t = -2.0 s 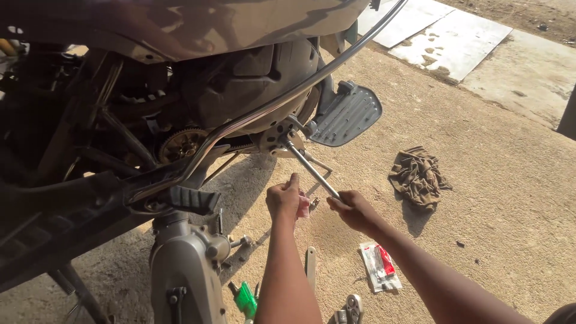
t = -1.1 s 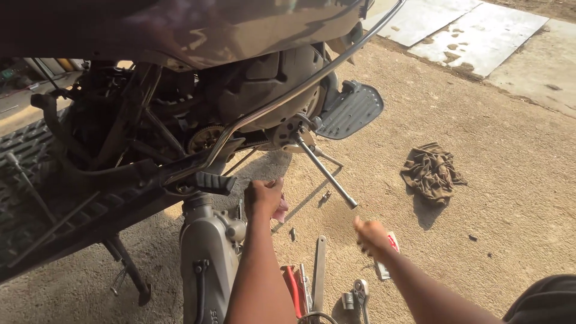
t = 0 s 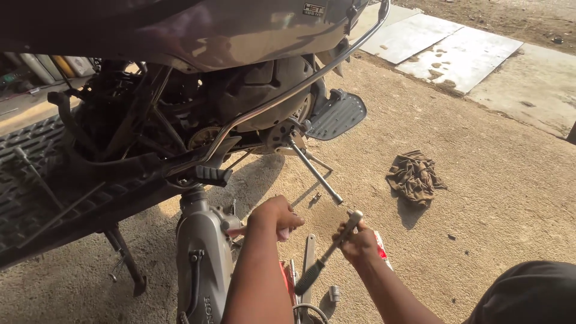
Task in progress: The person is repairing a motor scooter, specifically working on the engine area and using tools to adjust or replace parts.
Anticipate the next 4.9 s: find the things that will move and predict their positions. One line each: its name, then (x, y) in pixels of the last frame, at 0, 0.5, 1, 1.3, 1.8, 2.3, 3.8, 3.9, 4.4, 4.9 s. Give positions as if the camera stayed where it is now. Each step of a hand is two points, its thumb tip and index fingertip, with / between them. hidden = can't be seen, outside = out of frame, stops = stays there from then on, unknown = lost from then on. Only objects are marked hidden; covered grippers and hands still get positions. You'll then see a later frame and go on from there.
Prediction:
long chrome socket extension bar: (315, 173) (315, 173) (319, 168) (321, 169) (321, 163) (319, 159) (314, 169) stops
ratchet wrench with dark grip: (329, 252) (318, 229) (324, 207) (330, 203) (320, 216) (320, 216) (312, 221) (310, 223) (315, 231) (332, 230)
pink plastic packet: (281, 234) (284, 243) (268, 182) (271, 183) (251, 226) (250, 224) (238, 230) (237, 230) (245, 234) (313, 213)
left hand: (300, 219)/(290, 224) (314, 238)/(293, 243) (297, 218)/(292, 203) (293, 240)/(287, 229) (298, 245)/(296, 239) (299, 246)/(296, 243) (288, 250)/(283, 248) (287, 253)/(281, 250) (297, 249)/(291, 244) (321, 184)/(314, 197)
right hand: (359, 221)/(347, 217) (348, 209)/(341, 207) (347, 200)/(336, 195) (350, 200)/(339, 192) (351, 195)/(342, 191) (354, 195)/(342, 196) (353, 181)/(329, 190) (337, 188)/(324, 191) (331, 198)/(326, 195) (331, 207)/(332, 193)

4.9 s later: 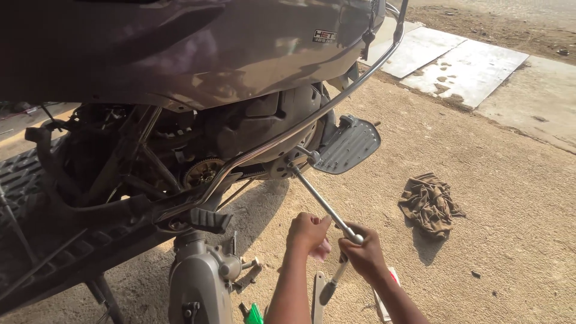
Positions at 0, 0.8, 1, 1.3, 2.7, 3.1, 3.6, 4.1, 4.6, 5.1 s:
long chrome socket extension bar: (322, 202) (306, 198) (306, 198) (310, 199) (368, 248) (369, 284) (357, 260) (330, 228) stops
ratchet wrench with dark grip: (341, 268) (382, 240) (383, 244) (355, 238) (332, 305) outside (386, 321) hidden hidden hidden
Y-shaped clutch holder tool: (375, 124) (375, 124) (375, 124) (375, 124) (375, 124) (375, 124) (375, 124) (314, 199) (312, 187) (328, 169)
pink plastic packet: (320, 250) (326, 224) (327, 225) (331, 219) (339, 245) (319, 246) (312, 215) (299, 209) (287, 221) (293, 209)
left hand: (328, 218)/(321, 231) (305, 186)/(319, 190) (309, 188)/(318, 191) (321, 190)/(329, 200) (349, 202)/(342, 211) (336, 207)/(328, 211) (326, 186)/(319, 193) (297, 186)/(298, 194) (281, 198)/(282, 203) (278, 188)/(290, 196)
right hand: (339, 243)/(339, 227) (348, 248)/(338, 221) (349, 250)/(337, 221) (347, 242)/(340, 220) (353, 256)/(351, 254) (362, 278)/(357, 281) (383, 267)/(385, 275) (335, 225)/(330, 209) (334, 207)/(337, 211) (355, 178)/(361, 180)

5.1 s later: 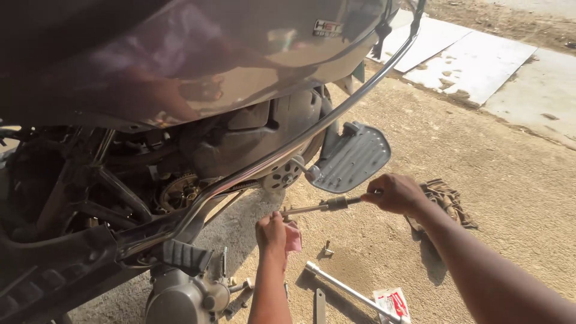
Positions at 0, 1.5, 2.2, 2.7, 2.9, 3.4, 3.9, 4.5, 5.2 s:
Y-shaped clutch holder tool: (335, 203) (303, 182) (303, 183) (303, 181) (307, 177) (309, 167) (348, 122) (345, 120) (342, 128)
pink plastic packet: (292, 238) (314, 214) (310, 215) (310, 215) (312, 214) (313, 212) (314, 206) stops
left hand: (275, 213)/(288, 221) (290, 182)/(307, 197) (292, 180)/(302, 198) (287, 185)/(297, 191) (288, 187)/(296, 189) (292, 182)/(303, 185) (286, 177)/(300, 180) (282, 176)/(290, 180) (284, 176)/(294, 184)
right hand: (363, 199)/(369, 200) (367, 161)/(371, 155) (378, 158)/(381, 150) (380, 135)/(380, 124) (383, 121)/(388, 107) (369, 108)/(365, 101) (355, 119)/(359, 102) stops

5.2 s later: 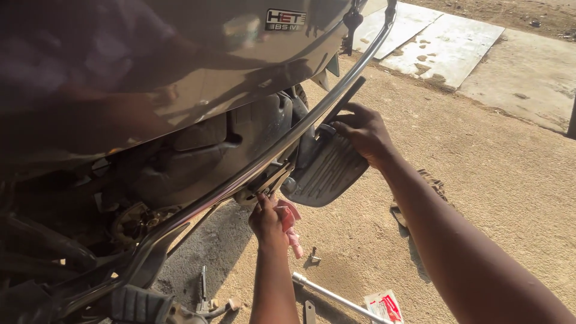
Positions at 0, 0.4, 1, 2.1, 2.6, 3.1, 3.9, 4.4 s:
long chrome socket extension bar: (339, 301) (339, 301) (339, 301) hidden (325, 248) (306, 243) (297, 235) (298, 230)
ratchet wrench with dark grip: hidden hidden outside hidden (387, 305) (379, 301) (379, 269) (383, 266)
pink plastic packet: (289, 223) (290, 225) (291, 304) hidden (380, 303) (360, 317) (341, 301) (343, 297)
folding metal side footrest: (330, 167) (330, 167) (328, 170) (318, 170) (323, 168) (325, 168) (326, 166) (328, 165)
left hand: (254, 192)/(269, 197) (255, 193)/(271, 194) (339, 282)/(332, 288) unknown
right hand: (334, 124)/(336, 103) (333, 124)/(336, 104) (331, 124)/(334, 104) (322, 125)/(325, 104) (325, 126)/(328, 107) (328, 127)/(330, 107) (327, 124)/(330, 106) (332, 124)/(332, 104)

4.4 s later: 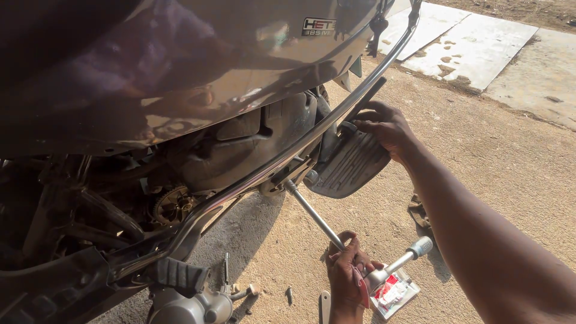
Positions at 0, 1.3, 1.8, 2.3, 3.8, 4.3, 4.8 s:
ratchet wrench with dark grip: (401, 261) (382, 276) (373, 284) hidden (398, 254) hidden hidden
Y-shaped clutch holder tool: (343, 123) (344, 122) (343, 123) (342, 122) (331, 140) (325, 146) (328, 141)
pink plastic packet: (362, 288) (361, 291) (365, 288) (375, 304) (381, 295) stops
left hand: (354, 239)/(356, 233) (355, 244)/(357, 238) (359, 247)/(356, 243) (372, 264)/(365, 277) (376, 258)/(367, 257) (369, 267)/(359, 269) (377, 270)/(357, 275)
right hand: (356, 123)/(356, 104) (359, 121)/(357, 106) (355, 122)/(355, 106) (354, 122)/(355, 105) (348, 110)/(360, 92) stops

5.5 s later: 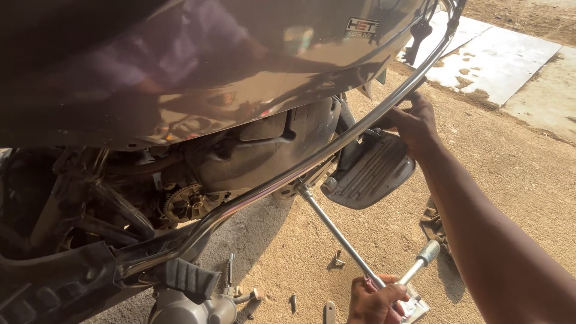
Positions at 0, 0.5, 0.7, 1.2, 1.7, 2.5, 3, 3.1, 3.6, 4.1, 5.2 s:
long chrome socket extension bar: (340, 237) (340, 236) (342, 235) (339, 234) (343, 234) (340, 227) (335, 225) (341, 223) (341, 228) (344, 233) (346, 232)
ratchet wrench with dark grip: (415, 269) (416, 268) (408, 271) hidden hidden (403, 304) (365, 282) (359, 278) hidden hidden (407, 280)
Y-shaped clutch holder tool: (364, 132) (367, 131) (364, 132) (367, 135) (366, 132) (336, 144) (329, 153) (335, 153) (340, 151) (370, 127) (376, 120)
pink plastic packet: (394, 313) (391, 314) (399, 312) (400, 319) outside outside outside outside outside outside (415, 319)
folding metal side footrest: (372, 170) (372, 169) (373, 168) (374, 172) (374, 166) (375, 158) (373, 157) (379, 157) (373, 160) (373, 164) (377, 166)
left hand: (399, 290)/(399, 283) (398, 290)/(398, 279) (402, 285)/(396, 281) (401, 287)/(384, 286) (402, 287)/(383, 287) (391, 280)/(382, 283) (391, 282)/(385, 285) (389, 284)/(383, 286) (391, 283)/(384, 285) (399, 277)/(386, 280) (408, 288)/(402, 290)

